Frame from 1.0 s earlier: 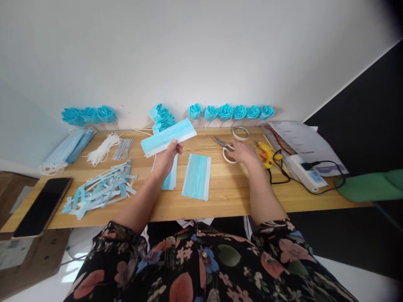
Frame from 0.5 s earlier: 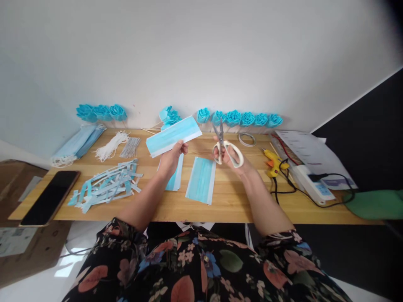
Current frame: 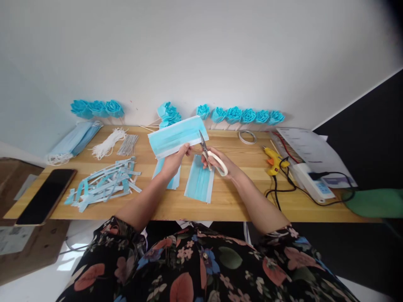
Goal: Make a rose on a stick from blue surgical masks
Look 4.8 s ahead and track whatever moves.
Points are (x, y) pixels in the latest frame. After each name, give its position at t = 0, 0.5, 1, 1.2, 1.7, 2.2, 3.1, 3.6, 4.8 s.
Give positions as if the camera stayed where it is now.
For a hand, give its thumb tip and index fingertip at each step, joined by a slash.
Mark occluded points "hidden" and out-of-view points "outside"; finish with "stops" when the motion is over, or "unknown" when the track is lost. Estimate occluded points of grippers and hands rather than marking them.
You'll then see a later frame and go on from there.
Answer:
white-handled scissors: (209, 156) (207, 158) (205, 159) (206, 159) (206, 159) (206, 158) (220, 154) (220, 153) hidden
blue mask sheet: (178, 137) (178, 145) (176, 146) (177, 145) (178, 144) (179, 143) (172, 143) (178, 146) (214, 141)
left hand: (189, 142)/(191, 151) (191, 145)/(188, 158) (190, 144)/(187, 156) (191, 145)/(188, 157) (191, 145)/(188, 157) (191, 145)/(190, 158) (187, 138)/(184, 150) (194, 144)/(188, 157) (208, 164)/(207, 166)
right hand: (207, 157)/(200, 152) (203, 159)/(196, 154) (200, 161)/(194, 156) (200, 160)/(195, 156) (200, 160)/(195, 156) (201, 161)/(195, 156) (222, 160)/(216, 151) (219, 149)/(217, 148) (223, 140)/(222, 142)

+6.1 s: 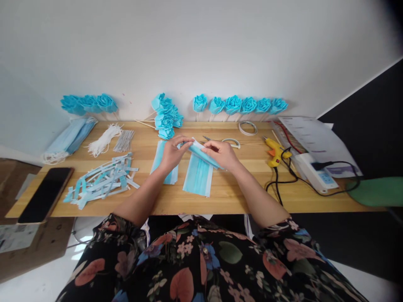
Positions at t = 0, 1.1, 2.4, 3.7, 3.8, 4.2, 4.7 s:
blue mask sheet: (201, 153) (204, 157) (204, 159) (211, 148) (211, 148) (214, 150) (181, 148)
thin nose wire strip: hidden hidden (180, 135) (123, 133) (120, 133) hidden hidden
left hand: (193, 142)/(194, 142) (199, 148)/(195, 148) (188, 138)/(183, 141) unknown
right hand: (201, 150)/(202, 151) (201, 150)/(204, 154) (202, 149)/(203, 152) (211, 139)/(211, 142) (211, 139)/(211, 142) (214, 137)/(215, 144) (211, 138)/(208, 141)

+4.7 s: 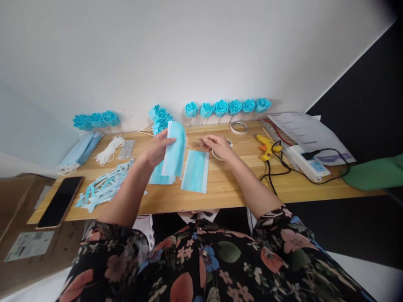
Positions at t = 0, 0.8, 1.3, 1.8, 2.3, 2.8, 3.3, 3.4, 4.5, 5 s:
blue mask sheet: (174, 149) (163, 163) (162, 165) (163, 165) hidden hidden hidden hidden hidden hidden
blue mask sheet: (195, 171) (189, 167) (189, 163) (191, 167) (189, 171) (189, 171) (189, 171) (191, 169) (186, 138) (188, 140)
stack of blue mask sheets: (162, 174) (162, 174) (162, 174) (164, 166) (168, 141) (168, 150) (159, 149) (162, 158) stops
left hand: (181, 141)/(183, 135) (158, 156)/(156, 140) (159, 156)/(156, 142) (160, 158)/(157, 159) (165, 141)/(164, 135) (176, 151)/(172, 147) (163, 147)/(161, 142) (164, 154)/(163, 143) (190, 138)/(188, 136) (195, 148)/(191, 144)
right hand: (202, 139)/(200, 142) (200, 154)/(198, 151) (200, 149)/(195, 137) (202, 152)/(194, 144) (185, 158)/(183, 134) (182, 154)/(179, 140) (197, 142)/(193, 139) (200, 147)/(199, 146) (206, 125)/(199, 131) (194, 144)/(202, 150)

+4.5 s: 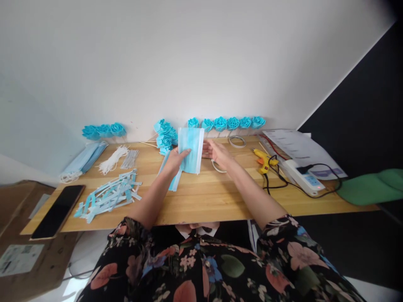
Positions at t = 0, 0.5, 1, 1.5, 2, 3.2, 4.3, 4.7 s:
blue mask sheet: (191, 150) (192, 153) (194, 156) (194, 176) (194, 177) (203, 188) stops
unfinished blue rose on a stick: (161, 127) (161, 127) (161, 127) (159, 127) (160, 123) (182, 143) (192, 173) (190, 174)
left hand: (192, 150)/(191, 148) (197, 159)/(192, 156) (185, 150)/(185, 147) (150, 135)/(153, 131) (155, 132)/(157, 133) (176, 158)/(179, 159) (179, 178)/(182, 182) (178, 174)/(181, 173)
right hand: (208, 138)/(201, 143) (196, 156)/(203, 162) (199, 154)/(207, 163) (193, 166)/(194, 171) (191, 172)/(191, 176) (201, 153)/(197, 156) (218, 167)/(215, 169) (232, 172)/(228, 174)

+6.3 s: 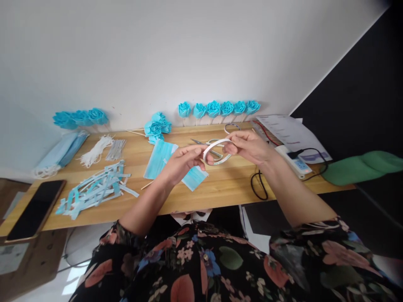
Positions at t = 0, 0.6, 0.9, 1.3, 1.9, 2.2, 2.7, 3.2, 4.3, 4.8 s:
white-handled scissors: (210, 147) (210, 147) (210, 148) (208, 148) (227, 170) (223, 175) (231, 172) (250, 170) (265, 183) (262, 166)
white tape roll: (217, 152) (215, 151) (196, 136) (185, 135) (192, 141) (199, 143) (208, 147) (224, 146) (233, 120) (239, 144)
small piece of white tape: hidden hidden hidden hidden hidden hidden hidden hidden (237, 165) (246, 140)
left hand: (203, 148)/(211, 150) (204, 148)/(204, 158) (185, 129)/(192, 144) (173, 125)/(184, 141) (186, 141)/(196, 147) (195, 148)/(203, 154) (206, 158)/(206, 169) (228, 150)/(215, 162) (247, 115)/(240, 125) (250, 132)/(244, 143)
right hand: (231, 138)/(226, 145) (225, 138)/(221, 146) (217, 152)/(213, 147) (214, 153)/(210, 146) (248, 179)/(215, 168) (236, 179)/(209, 174) (233, 173)/(218, 175) (243, 173)/(227, 167) (253, 189)/(245, 174) (249, 170)/(248, 159)

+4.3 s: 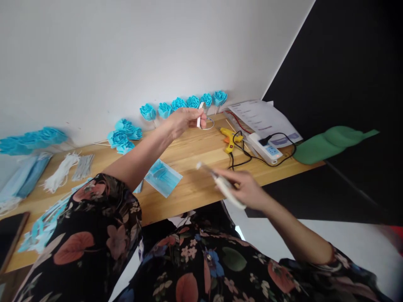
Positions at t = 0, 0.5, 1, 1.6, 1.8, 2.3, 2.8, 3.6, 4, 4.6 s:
white-handled scissors: (220, 182) (224, 161) (202, 162) (179, 165) (176, 165) (195, 149) (191, 151) stops
white tape roll: (201, 115) (215, 138) stops
small piece of white tape: (199, 165) (208, 136) (187, 144) (159, 154) (154, 156) (141, 163) (148, 164) (169, 159) (161, 161) (161, 163)
left hand: (205, 109)/(202, 121) (206, 129)/(207, 139) (189, 149)/(185, 151) (159, 157)/(154, 163) (156, 163)/(152, 166) (141, 164)/(140, 170) (148, 165)/(149, 169) (149, 170)/(149, 165) (157, 180)/(163, 185) (162, 174)/(163, 177)
right hand: (216, 187)/(208, 172) (215, 166)/(215, 154) (197, 170)/(198, 157) (175, 173)/(177, 160) (174, 172)/(176, 159) (196, 155)/(198, 144) (150, 161)/(152, 163) (169, 161)/(171, 161) (163, 169)/(163, 162) (162, 169)/(163, 164)

